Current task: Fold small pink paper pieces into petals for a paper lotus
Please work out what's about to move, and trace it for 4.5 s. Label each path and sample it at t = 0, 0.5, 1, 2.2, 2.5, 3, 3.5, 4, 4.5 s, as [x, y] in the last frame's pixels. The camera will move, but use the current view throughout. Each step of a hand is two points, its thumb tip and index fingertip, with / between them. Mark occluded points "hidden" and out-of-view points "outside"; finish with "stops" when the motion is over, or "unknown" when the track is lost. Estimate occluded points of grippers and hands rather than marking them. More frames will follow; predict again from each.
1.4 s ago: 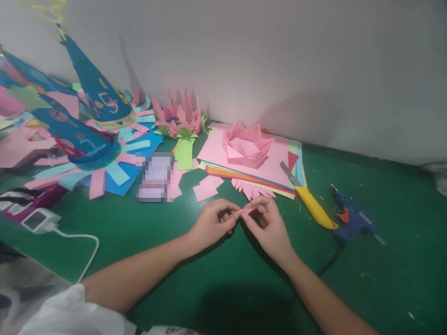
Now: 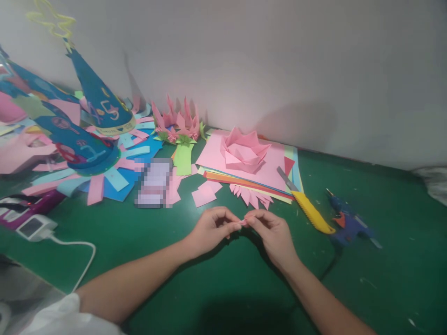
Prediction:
folded pink paper petal: [244, 223] [247, 203] hidden [226, 186] stops
small pink paper square: [204, 195] [204, 195] hidden [223, 210] [222, 212] [226, 222] [230, 216] [233, 214] [238, 215]
left hand: [244, 224]/[238, 226] [229, 214]/[227, 197] [220, 208]/[219, 196] [222, 216]/[230, 212] [222, 215]/[230, 210] [234, 249]/[239, 218] [229, 220]/[229, 220] [235, 222]/[226, 223] [238, 222]/[232, 221]
right hand: [248, 217]/[247, 221] [241, 200]/[237, 204] [226, 187]/[227, 190] [232, 227]/[227, 211] [228, 222]/[224, 209] [238, 217]/[238, 222] [244, 216]/[239, 215] [239, 219]/[240, 221] [238, 218]/[239, 209]

